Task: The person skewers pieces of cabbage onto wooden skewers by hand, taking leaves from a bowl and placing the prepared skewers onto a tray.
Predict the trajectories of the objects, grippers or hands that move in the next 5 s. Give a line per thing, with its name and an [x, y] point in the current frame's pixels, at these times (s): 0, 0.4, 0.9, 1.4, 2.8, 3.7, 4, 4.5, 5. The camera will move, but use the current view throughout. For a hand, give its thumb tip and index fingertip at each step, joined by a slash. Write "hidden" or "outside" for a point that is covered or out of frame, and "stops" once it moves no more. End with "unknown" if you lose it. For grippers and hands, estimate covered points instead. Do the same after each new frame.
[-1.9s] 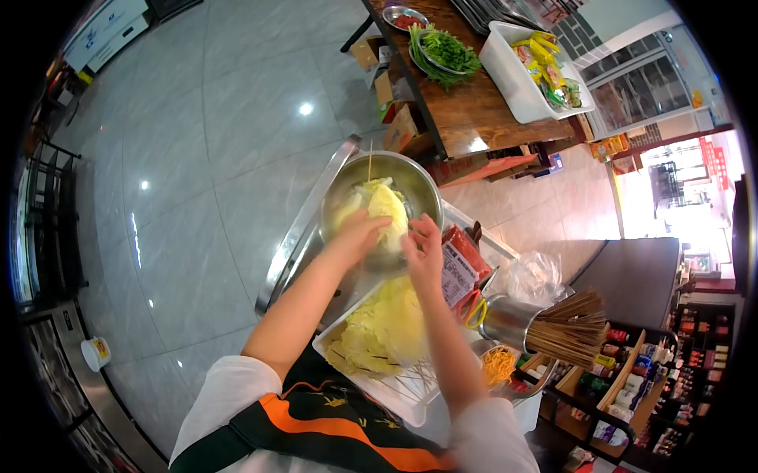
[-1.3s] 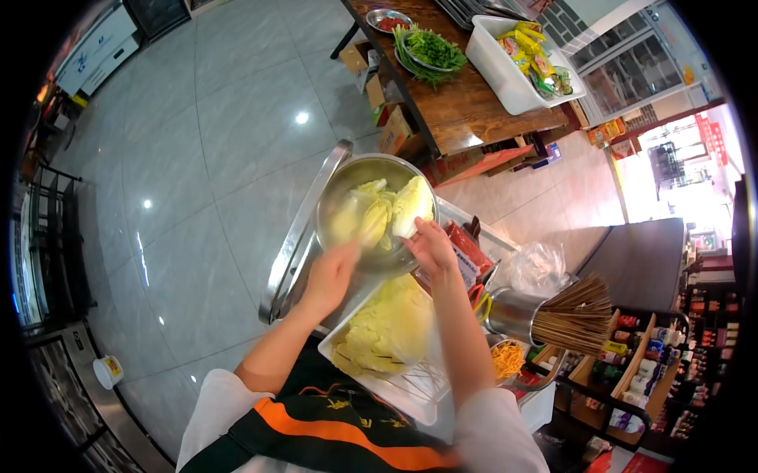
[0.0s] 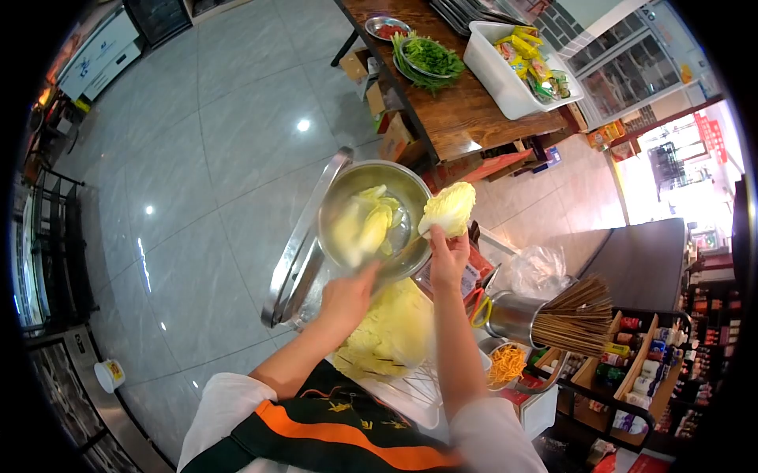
broad cabbage leaf: [449, 209] [449, 208] [439, 200] [440, 197] [435, 207] [398, 209] [384, 199] [452, 291] [433, 361]
wooden skewer: [400, 255] [404, 257] [408, 255] [407, 252] hidden [394, 239] [387, 275] [477, 344] [442, 365]
left hand: [384, 284]/[391, 271] [380, 279]/[385, 263] [386, 288]/[390, 271] [387, 277]/[394, 257] [390, 283]/[395, 265] [384, 271]/[387, 266] [390, 265]/[388, 257] [431, 362]/[436, 346] [415, 376]/[429, 366]
right hand: [435, 227]/[445, 213] [435, 226]/[447, 213] [454, 206]/[443, 194] [460, 199]/[447, 186] [452, 205]/[436, 191] [418, 226]/[410, 226] [399, 289]/[411, 266] [481, 374]/[481, 367] [451, 375]/[450, 371]

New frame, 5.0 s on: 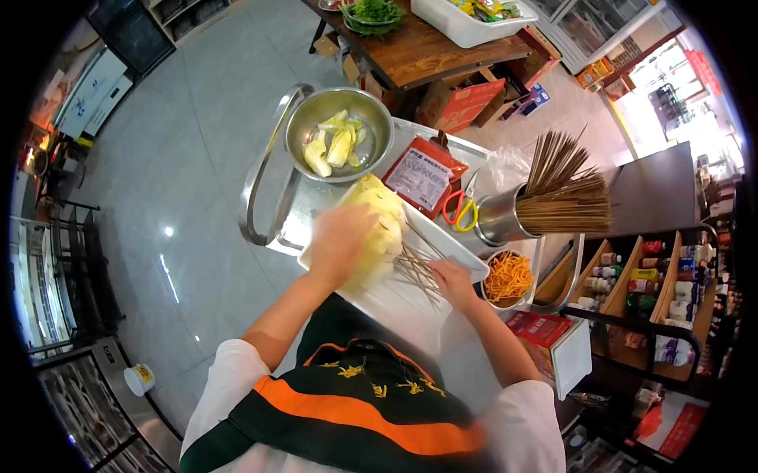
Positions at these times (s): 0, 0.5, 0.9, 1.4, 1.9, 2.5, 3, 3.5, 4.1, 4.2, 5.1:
broad cabbage leaf: [341, 145] [341, 145] [341, 145] [341, 145] [341, 145] [346, 149] [331, 118] [335, 125] [368, 94] [367, 91] [362, 107]
wooden skewer: hidden hidden [543, 158] [361, 103] [301, 128] [315, 131] [320, 111] [315, 105] [319, 133] [317, 134] [326, 138]
left hand: [363, 236]/[372, 218] [382, 246]/[390, 237] [384, 238]/[389, 228] [362, 139]/[358, 114] [297, 152]/[297, 147] [320, 148]/[318, 149] [325, 130]/[321, 131] [329, 126]/[329, 122] [297, 157]/[303, 152] [294, 158]/[300, 153] [305, 164]/[314, 162]
right hand: [434, 272]/[430, 265] [530, 177]/[537, 174] [545, 162]/[545, 158] [371, 72]/[365, 73] [317, 164]/[325, 154] [349, 134]/[356, 138] [336, 106]/[342, 105] [342, 117]/[344, 121] [359, 102]/[360, 98] [355, 102]/[357, 97] [347, 117]/[353, 108]

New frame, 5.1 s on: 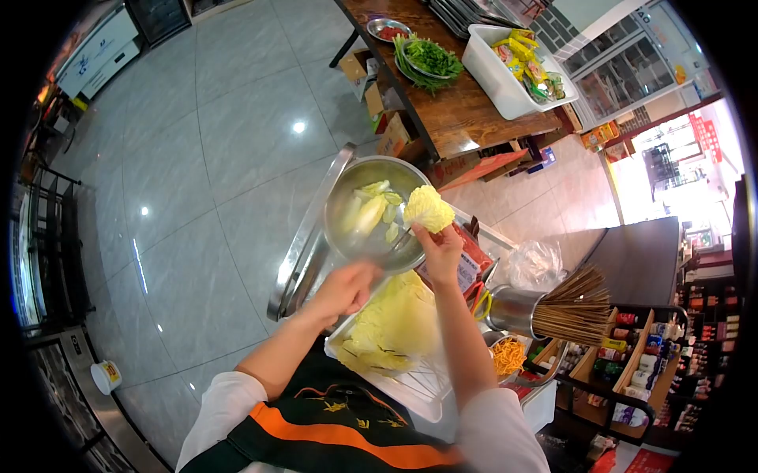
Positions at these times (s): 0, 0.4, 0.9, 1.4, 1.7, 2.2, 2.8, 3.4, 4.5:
broad cabbage leaf: [428, 210] [434, 200] [432, 190] [422, 199] [424, 199] [414, 210] [398, 239] [421, 341] hidden
wooden skewer: [392, 250] [393, 247] [387, 242] [387, 242] [385, 242] [392, 242] [425, 314] [440, 358] hidden
left hand: [367, 277]/[374, 272] [376, 273]/[378, 263] [371, 266]/[373, 253] [369, 265]/[372, 252] [368, 262]/[371, 249] [380, 265]/[379, 256] [434, 328]/[437, 326] [411, 393]/[423, 385] [450, 307]/[455, 278]
right hand: [416, 226]/[422, 214] [424, 213]/[425, 202] [434, 198]/[424, 193] [433, 197]/[422, 192] [432, 199]/[422, 192] [425, 215]/[411, 212] [436, 361]/[434, 351] [451, 380]/[450, 373] [501, 254]/[490, 255]

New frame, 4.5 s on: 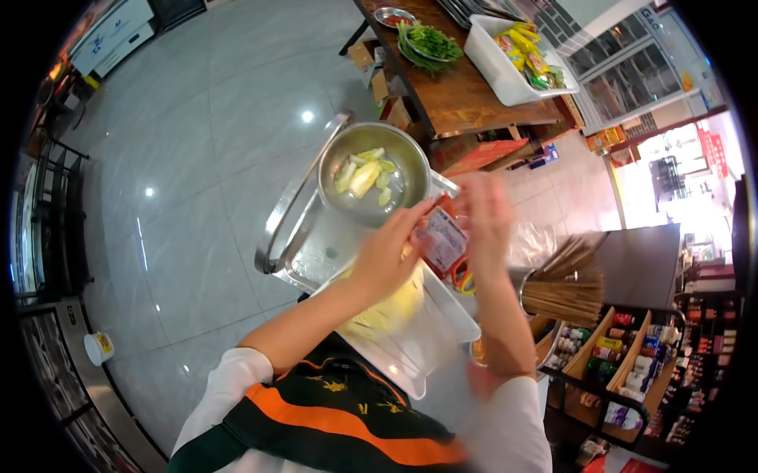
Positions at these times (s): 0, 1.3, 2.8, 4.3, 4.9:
small cabbage leaf: [365, 179] [384, 183] [405, 175] [410, 166] [405, 159]
wooden skewer: [444, 203] [377, 147] [368, 170] [369, 202] [373, 200]
left hand: [425, 241]/[430, 210] [370, 189]/[368, 179] [361, 184]/[364, 173] [346, 222]/[353, 207] [351, 224]/[358, 206]
right hand: [474, 184]/[463, 186] [385, 178]/[385, 172] [406, 178]/[401, 180] [415, 170]/[412, 178] [416, 166]/[412, 178]

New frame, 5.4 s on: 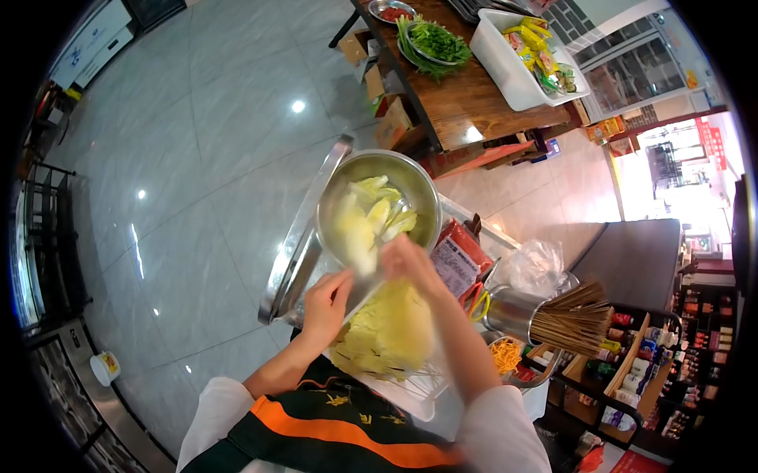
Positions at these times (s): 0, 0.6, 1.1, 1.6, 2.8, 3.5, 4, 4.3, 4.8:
small cabbage leaf: [358, 239] [341, 234] [347, 236] [350, 243] [354, 248] [358, 250] stops
wooden skewer: [355, 272] [341, 264] [358, 252] [359, 260] [368, 261] [372, 266] stops
narrow cabbage leaf: [402, 223] [389, 222] [398, 215] [393, 204] [407, 203] [402, 205] [402, 208] [403, 210] [402, 219]
left hand: [348, 282]/[351, 268] [337, 275]/[339, 262] [340, 280]/[342, 267] [343, 286]/[344, 273] [344, 291]/[347, 278] [349, 295]/[352, 281] [348, 294]/[352, 280] [348, 293]/[352, 280] [353, 299]/[356, 286]
right hand: [393, 239]/[385, 252] [393, 226]/[394, 219] [407, 206]/[407, 205] [412, 210]/[413, 197] [431, 212]/[428, 210] [427, 215]/[423, 213] [428, 215]/[417, 214] [428, 218]/[417, 216] [422, 231]/[414, 229]

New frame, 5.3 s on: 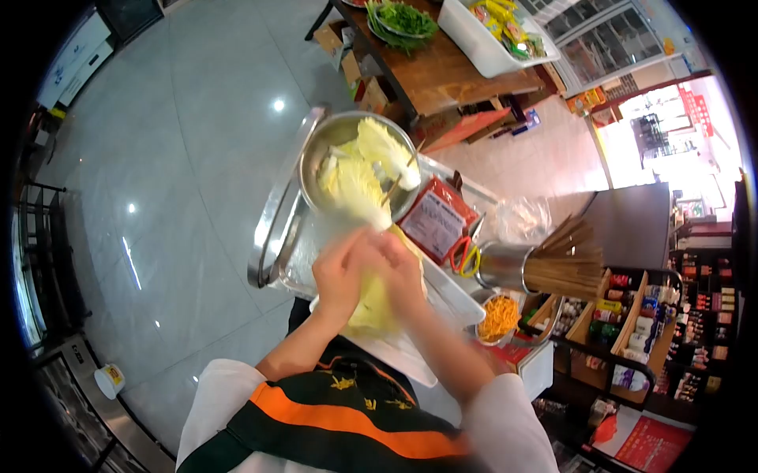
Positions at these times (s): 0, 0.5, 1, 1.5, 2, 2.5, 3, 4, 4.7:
small cabbage leaf: [362, 197] [472, 294] [420, 302] [410, 317] hidden hidden hidden hidden hidden
wooden skewer: [374, 218] [452, 317] [455, 325] [438, 317] hidden hidden hidden hidden hidden
narrow cabbage leaf: [387, 153] [505, 268] [422, 259] [413, 291] hidden hidden hidden hidden hidden
wooden skewer: hidden hidden hidden hidden [556, 231] [507, 235] [329, 163] [316, 217] [331, 219]
small cabbage piece: hidden hidden hidden hidden hidden [365, 181] [353, 176] [349, 149] [349, 151]
left hand: [361, 242]/[362, 228] [442, 331]/[443, 320] [458, 351]/[454, 337] [424, 347]/[434, 337] [418, 341]/[433, 329] [452, 247]/[457, 213] [315, 196]/[318, 190] [311, 225]/[316, 217] [322, 236]/[326, 230]
right hand: [365, 251]/[365, 240] [449, 326]/[449, 318] [453, 355]/[451, 346] [447, 328]/[446, 321] [557, 234]/[558, 232] [568, 218]/[569, 207] [353, 179]/[363, 185] [375, 162]/[372, 162] [377, 161]/[370, 166]

